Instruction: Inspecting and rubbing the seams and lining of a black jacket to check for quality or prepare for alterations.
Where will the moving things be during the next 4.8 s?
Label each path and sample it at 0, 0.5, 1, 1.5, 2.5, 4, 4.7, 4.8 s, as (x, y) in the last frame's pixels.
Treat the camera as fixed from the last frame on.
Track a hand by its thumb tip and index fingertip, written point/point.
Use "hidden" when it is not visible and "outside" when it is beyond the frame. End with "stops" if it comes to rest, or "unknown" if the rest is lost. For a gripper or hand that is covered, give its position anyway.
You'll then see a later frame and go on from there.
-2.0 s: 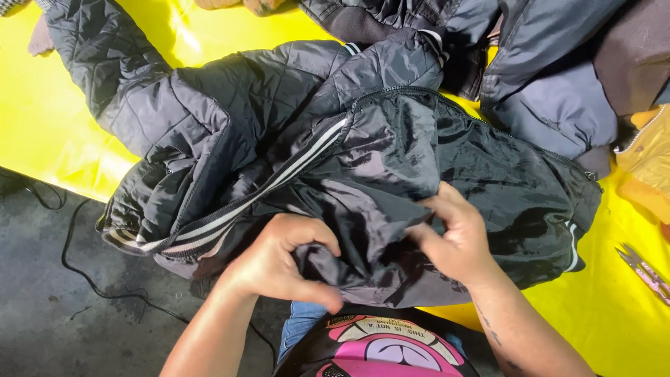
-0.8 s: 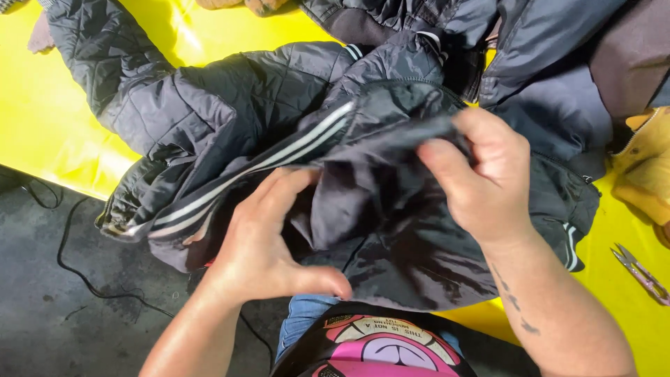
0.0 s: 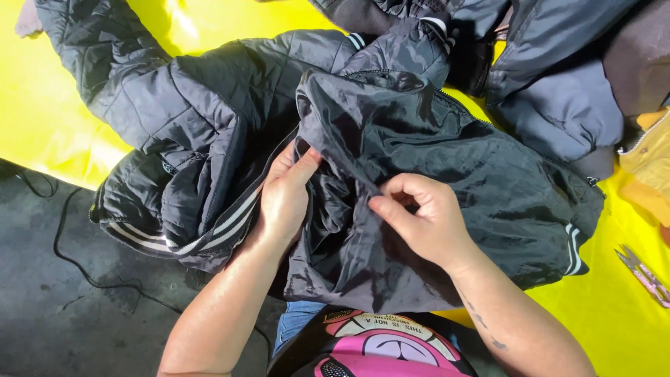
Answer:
black jacket with white-striped hem: (335, 173) (341, 173) (340, 170) (325, 153) (386, 104) (341, 88) (356, 82) (355, 90)
left hand: (313, 145)/(327, 139) (318, 149)/(328, 138) (324, 165)/(332, 152) (150, 51)/(169, 44) (321, 100)/(347, 80) (442, 192)/(433, 188) (355, 72)/(340, 12) (351, 87)/(344, 45)
right hand: (366, 202)/(380, 203) (412, 180)/(410, 194) (429, 184)/(424, 198) (438, 241)/(452, 199) (548, 186)/(557, 184) (605, 115)/(589, 109) (610, 174)/(623, 172) (585, 177)/(612, 162)

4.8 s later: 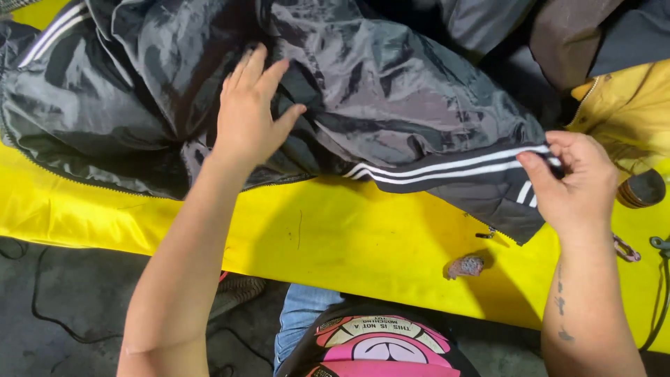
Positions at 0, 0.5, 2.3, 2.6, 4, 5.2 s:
black jacket with white-striped hem: (304, 105) (269, 103) (336, 123) (333, 129) (313, 135) (346, 133)
left hand: (297, 103)/(283, 64) (322, 191)/(314, 176) (64, 219)/(76, 177) (151, 163)/(110, 120) (154, 212)/(101, 196) (158, 210)/(105, 195)
right hand: (526, 154)/(546, 137) (411, 180)/(414, 136) (545, 204)/(548, 163) (485, 181)/(526, 95) (401, 144)/(419, 109) (466, 121)/(440, 107)

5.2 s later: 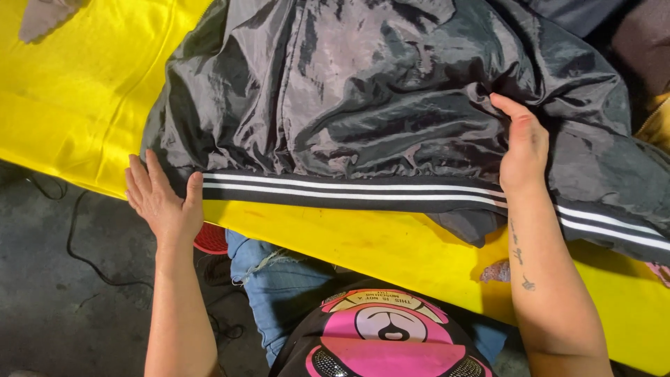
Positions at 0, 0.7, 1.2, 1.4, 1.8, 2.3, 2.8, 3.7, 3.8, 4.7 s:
black jacket with white-striped hem: (393, 115) (405, 107) (400, 113) (411, 115) (404, 94) (403, 99) (385, 108) (474, 112) (467, 109) (404, 92)
left hand: (196, 171)/(148, 150) (327, 207)/(310, 153) (414, 250)/(397, 209) (429, 258)/(413, 210) (421, 254)/(412, 198) (372, 265)/(378, 237) (233, 224)/(223, 212) (389, 195)/(386, 196) (389, 195)/(386, 194) (405, 175)/(406, 172)
right hand: (525, 116)/(495, 99) (509, 125)/(500, 117) (479, 128)/(478, 123) (353, 169)/(357, 131) (364, 112)/(378, 65) (366, 111)/(377, 69) (365, 112)/(376, 71) (607, 229)/outside (612, 226)/outside (519, 142)/(545, 128)

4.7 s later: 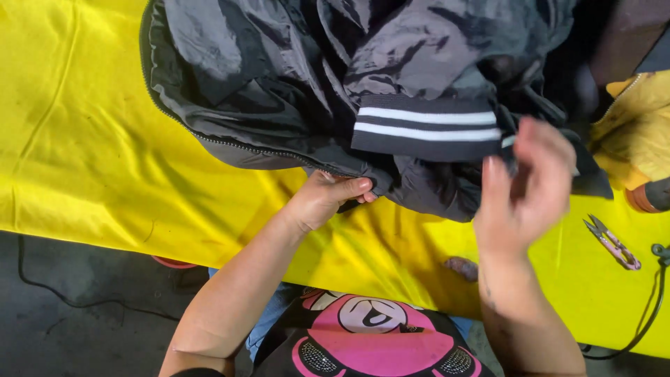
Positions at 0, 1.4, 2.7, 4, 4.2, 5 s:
black jacket with white-striped hem: (361, 94) (362, 91) (361, 84) (387, 68) (385, 64) (396, 68)
pink thread snips: (612, 243) (612, 243) hidden hidden (414, 102) (434, 144)
left hand: (370, 185)/(372, 180) (369, 184)/(370, 181) (364, 181)/(368, 171) (362, 180)/(366, 176) (367, 180)/(375, 175) (378, 183)/(380, 154)
right hand: (488, 159)/(515, 141) (407, 186)/(401, 189) (579, 233)/(598, 217) (394, 139)/(383, 124) (396, 101)/(401, 80) (408, 141)/(408, 124)

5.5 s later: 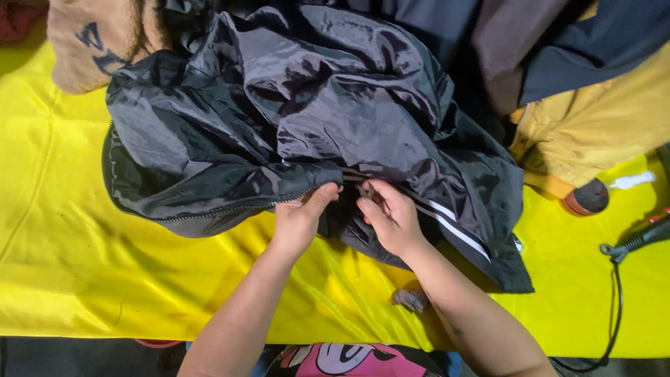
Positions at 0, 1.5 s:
pink thread snips: (365, 193) (354, 217)
left hand: (333, 189)/(334, 187) (338, 209)/(338, 207)
right hand: (358, 201)/(360, 190) (353, 223)/(355, 219)

